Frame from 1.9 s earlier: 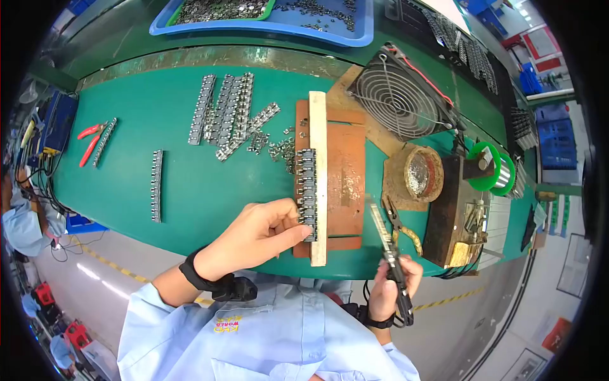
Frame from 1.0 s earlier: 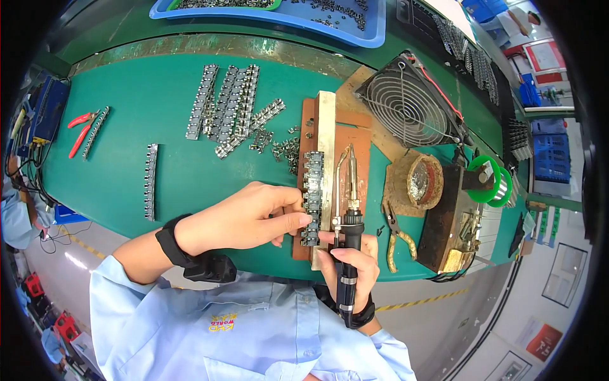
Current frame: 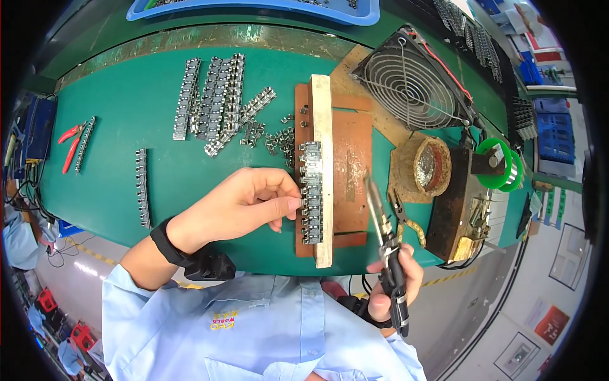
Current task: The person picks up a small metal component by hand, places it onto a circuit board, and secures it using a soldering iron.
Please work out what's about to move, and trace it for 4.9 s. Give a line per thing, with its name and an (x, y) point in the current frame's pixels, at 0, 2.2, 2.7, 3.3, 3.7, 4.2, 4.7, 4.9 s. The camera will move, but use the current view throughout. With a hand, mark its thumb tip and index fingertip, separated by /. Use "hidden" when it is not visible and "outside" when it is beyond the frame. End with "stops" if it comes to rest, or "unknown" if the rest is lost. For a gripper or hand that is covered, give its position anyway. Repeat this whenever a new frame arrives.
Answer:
soldering iron: (389, 255) (357, 264) (403, 258) (393, 240) (387, 241) (387, 239) (375, 243) (368, 240)
circuit board strip: (311, 192) (312, 192) (314, 192) (313, 192) (313, 191) (325, 190) (305, 191) (302, 191)
left hand: (298, 205)/(296, 208) (299, 202)/(298, 206) (300, 201)/(299, 205) (299, 196)/(298, 203) (300, 200)/(300, 203) (314, 215)/(315, 209) (289, 174)/(286, 170) (291, 177)/(286, 176)
right hand: (371, 299)/(398, 255) (353, 297)/(369, 258) (377, 285)/(405, 253) (371, 255)/(401, 233) (368, 252)/(395, 236) (367, 245)/(393, 233) (355, 254)/(382, 240) (348, 255)/(374, 240)

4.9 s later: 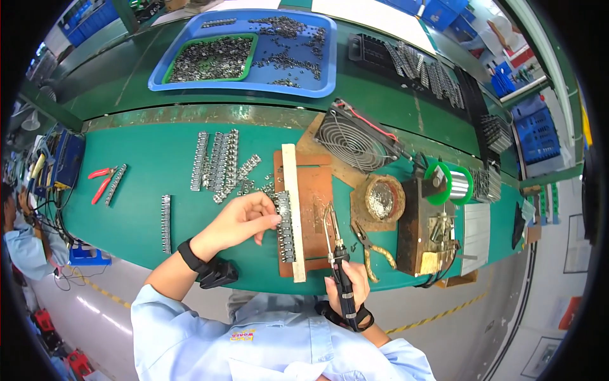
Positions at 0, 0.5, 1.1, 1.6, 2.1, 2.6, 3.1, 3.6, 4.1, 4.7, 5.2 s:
soldering iron: (341, 263) (351, 265) (356, 258) (363, 255) (361, 257) (364, 266) (359, 265) stops
circuit board strip: (285, 227) (291, 224) (162, 226) (171, 216) (119, 183) stops
circuit board strip: (167, 224) (167, 224) (167, 224) (175, 215) (124, 187) stops
circuit board strip: (199, 161) (199, 161) (199, 161) (199, 161) (199, 161) (201, 159) (244, 213) (284, 225) stops
left hand: (276, 216)/(272, 216) (282, 221)/(277, 217) (159, 221)/(158, 220) (166, 215)/(161, 210) (153, 179)/(146, 169) (206, 167)/(194, 157) (240, 223)/(246, 209) (284, 236)/(277, 234) (282, 230)/(274, 233) (287, 231)/(280, 234) (289, 234)/(281, 234)
right hand: (327, 278)/(344, 261) (337, 273)/(354, 262) (342, 274)/(360, 257) (348, 274)/(368, 254) (345, 274)/(363, 255) (351, 279)/(367, 262) (349, 277)/(364, 260) (343, 278)/(359, 264) stops

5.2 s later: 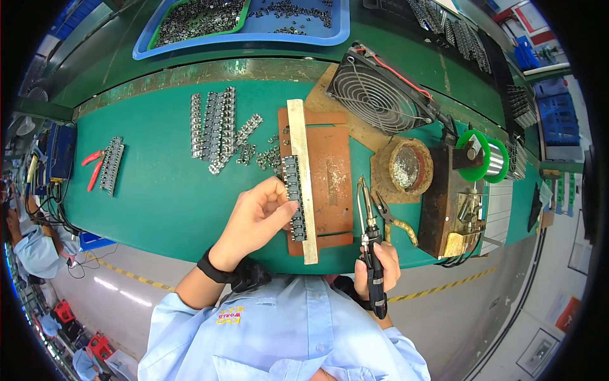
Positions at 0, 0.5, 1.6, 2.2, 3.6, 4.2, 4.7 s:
left hand: (296, 207)/(287, 207) (299, 229)/(301, 174) (244, 135)/(246, 122) (252, 150)/(253, 144) (276, 161)/(277, 159) (279, 163)/(280, 167) (280, 164)/(281, 168)

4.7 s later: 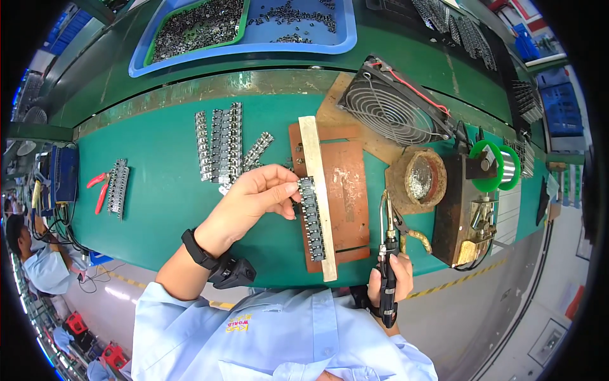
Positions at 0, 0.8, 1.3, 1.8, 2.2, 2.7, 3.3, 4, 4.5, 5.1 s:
soldering iron: (389, 255) (388, 255) (388, 256) (388, 255) (387, 254) (388, 255) (369, 243) (356, 240) stops
right hand: (371, 269)/(390, 256) (373, 270)/(393, 255) (371, 268)/(390, 257) (371, 268)/(390, 256) (370, 269)/(390, 256) (371, 268)/(391, 255) (362, 274)/(380, 243) (351, 267)/(364, 239) (349, 267)/(361, 239) (352, 270)/(367, 241)

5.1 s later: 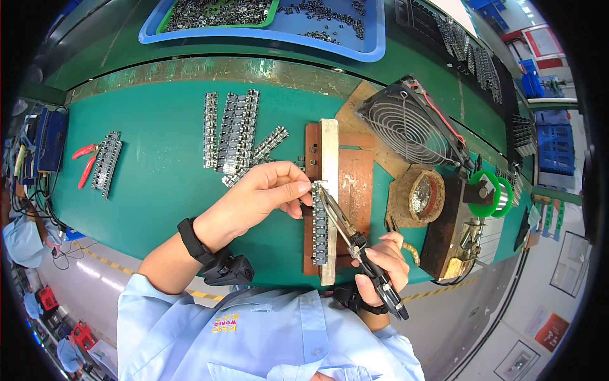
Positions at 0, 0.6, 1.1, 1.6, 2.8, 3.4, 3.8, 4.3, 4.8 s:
soldering iron: (361, 249) (356, 249) (356, 247) (414, 270) (380, 260) stops
small metal component: hidden hidden hidden hidden (289, 194) (296, 198) (302, 195) stops
right hand: (352, 277)/(369, 250) (349, 276)/(364, 250) (351, 275)/(364, 248) (390, 279)/(412, 266) (360, 272)/(382, 262) (353, 276)/(378, 265) stops

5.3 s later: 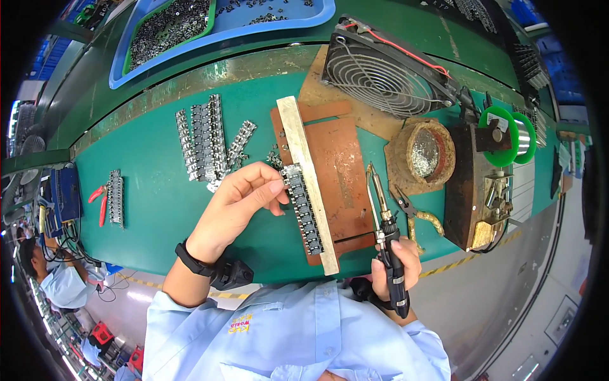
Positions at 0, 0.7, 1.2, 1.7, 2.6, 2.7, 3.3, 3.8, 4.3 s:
soldering iron: (389, 237) (349, 244) (349, 243) (369, 241) (364, 234) (364, 234) (411, 235) (400, 256) (395, 257)
right hand: (366, 261)/(391, 245) (347, 277)/(360, 240) (348, 275)/(358, 239) (363, 275)/(383, 241) (367, 266)/(380, 229) (367, 266)/(380, 229) (398, 271)/(431, 238) (388, 290)/(418, 263) (380, 285)/(412, 265)

